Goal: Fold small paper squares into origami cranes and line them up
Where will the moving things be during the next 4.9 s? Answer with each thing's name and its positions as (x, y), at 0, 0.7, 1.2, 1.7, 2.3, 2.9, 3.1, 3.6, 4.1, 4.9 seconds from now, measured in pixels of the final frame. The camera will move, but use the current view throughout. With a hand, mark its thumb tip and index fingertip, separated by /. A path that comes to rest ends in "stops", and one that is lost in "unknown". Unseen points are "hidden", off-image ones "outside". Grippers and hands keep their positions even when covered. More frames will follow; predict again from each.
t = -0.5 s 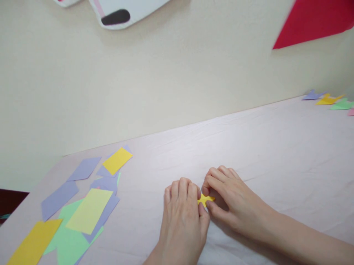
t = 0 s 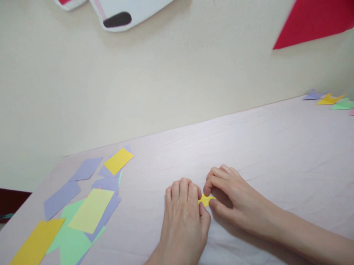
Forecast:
yellow folded origami paper: (205, 200) (203, 201) (201, 192) (201, 175) (199, 173) (205, 173) (203, 172) (200, 174) (198, 173) (194, 175)
left hand: (195, 205)/(203, 202) (190, 211)/(202, 202) (194, 189)/(197, 195) (195, 166)/(195, 174) (199, 174)/(200, 172) (201, 174)/(201, 180) (198, 172)/(199, 176) (195, 182)/(202, 165) (199, 181)/(199, 163) (195, 169)/(194, 168)
right hand: (218, 198)/(209, 198) (222, 197)/(208, 198) (208, 187)/(213, 196) (199, 170)/(202, 179) (203, 169)/(207, 173) (203, 172)/(207, 175) (206, 169)/(208, 172) (206, 165)/(207, 166) (206, 164)/(205, 167) (205, 168)/(199, 171)

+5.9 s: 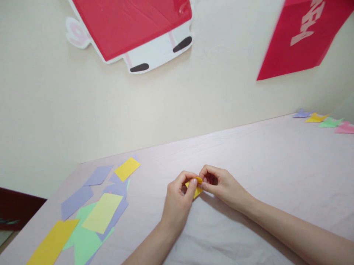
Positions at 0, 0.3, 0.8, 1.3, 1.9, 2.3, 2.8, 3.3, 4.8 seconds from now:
left hand: (198, 180)/(201, 183) (196, 178)/(199, 183) (202, 186)/(202, 185) (200, 183)/(199, 178) (200, 183)/(198, 176) (201, 184)/(201, 181) (201, 183)/(200, 177) (203, 185)/(198, 172) (202, 180)/(200, 179)
right hand: (197, 184)/(202, 185) (198, 185)/(200, 185) (199, 182)/(207, 185) (199, 180)/(200, 186) (199, 180)/(202, 186) (200, 177)/(207, 188) (200, 176)/(205, 184) (199, 183)/(197, 175) (201, 175)/(205, 182)

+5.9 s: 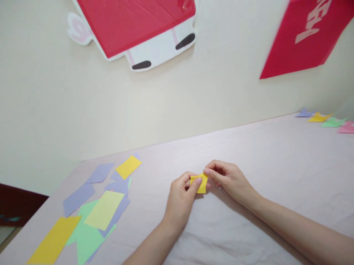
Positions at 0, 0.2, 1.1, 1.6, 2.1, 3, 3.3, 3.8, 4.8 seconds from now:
yellow folded origami paper: (199, 183) (198, 182) (202, 182) (200, 179) (204, 177) (208, 172) (204, 178) (203, 186) (197, 187)
left hand: (202, 176)/(204, 182) (200, 174)/(200, 180) (208, 180)/(213, 187) (204, 176)/(212, 181) (210, 179)/(219, 181) (204, 186)/(199, 172) (204, 182)/(203, 167) (200, 186)/(194, 168) (196, 183)/(199, 187)
right hand: (206, 167)/(208, 174) (213, 157)/(216, 168) (202, 172)/(207, 178) (209, 162)/(211, 171) (209, 161)/(215, 173) (208, 166)/(209, 161) (205, 172)/(204, 174) (205, 176)/(193, 176) (200, 182)/(201, 186)

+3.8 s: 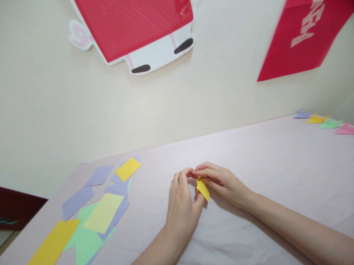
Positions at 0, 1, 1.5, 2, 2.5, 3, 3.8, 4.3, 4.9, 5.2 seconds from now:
yellow folded origami paper: (202, 188) (196, 189) (196, 190) (196, 190) (195, 189) (194, 189) (195, 189) (194, 190) (194, 170) (192, 172)
left hand: (199, 189)/(193, 171) (195, 185)/(198, 189) (194, 186)/(200, 187) (194, 186)/(198, 187) (193, 178)/(200, 185) (192, 178)/(197, 182) (193, 177)/(197, 183) (195, 178)/(197, 183) (192, 174)/(184, 164) (201, 176)/(204, 173)
right hand: (204, 178)/(192, 178) (199, 184)/(200, 188) (202, 186)/(200, 186) (201, 185)/(200, 187) (197, 184)/(199, 184) (195, 184)/(198, 184) (194, 185)/(199, 186) (195, 184)/(199, 186) (199, 168)/(202, 173) (198, 171)/(200, 176)

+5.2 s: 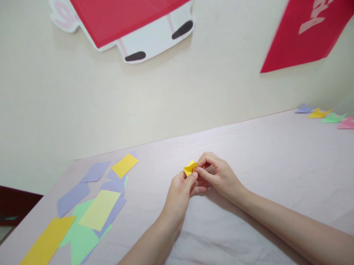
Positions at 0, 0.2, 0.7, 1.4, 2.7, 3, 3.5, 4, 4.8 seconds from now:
yellow folded origami paper: (191, 169) (194, 173) (196, 176) (195, 173) (196, 173) (195, 174) (193, 173) (194, 170) (192, 171)
left hand: (200, 172)/(203, 169) (202, 175)/(205, 178) (205, 177)/(207, 183) (196, 169)/(198, 182) (199, 171)/(199, 181) (200, 172)/(199, 180) (202, 175)/(201, 181) (202, 184)/(196, 163) (196, 170)/(192, 167)
right hand: (197, 167)/(199, 172) (196, 173)/(195, 172) (198, 172)/(192, 178) (197, 166)/(200, 171) (192, 168)/(201, 175) (196, 164)/(207, 176) (198, 164)/(204, 174) (199, 160)/(207, 172) (197, 168)/(198, 169)

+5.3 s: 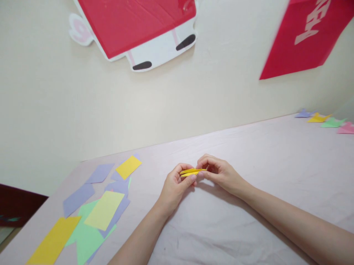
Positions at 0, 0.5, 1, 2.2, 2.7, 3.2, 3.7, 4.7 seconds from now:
yellow folded origami paper: (192, 172) (192, 172) (193, 175) (197, 175) (198, 177) (195, 169) (195, 175) (195, 175)
left hand: (199, 175)/(194, 171) (198, 174)/(195, 171) (196, 171)/(195, 174) (192, 173)/(194, 179) (197, 176)/(197, 182) (194, 172)/(196, 175) (199, 175)/(198, 178) (197, 175)/(197, 179)
right hand: (198, 172)/(199, 172) (197, 172)/(198, 172) (197, 171)/(200, 175) (203, 163)/(204, 171) (198, 169)/(202, 175) stops

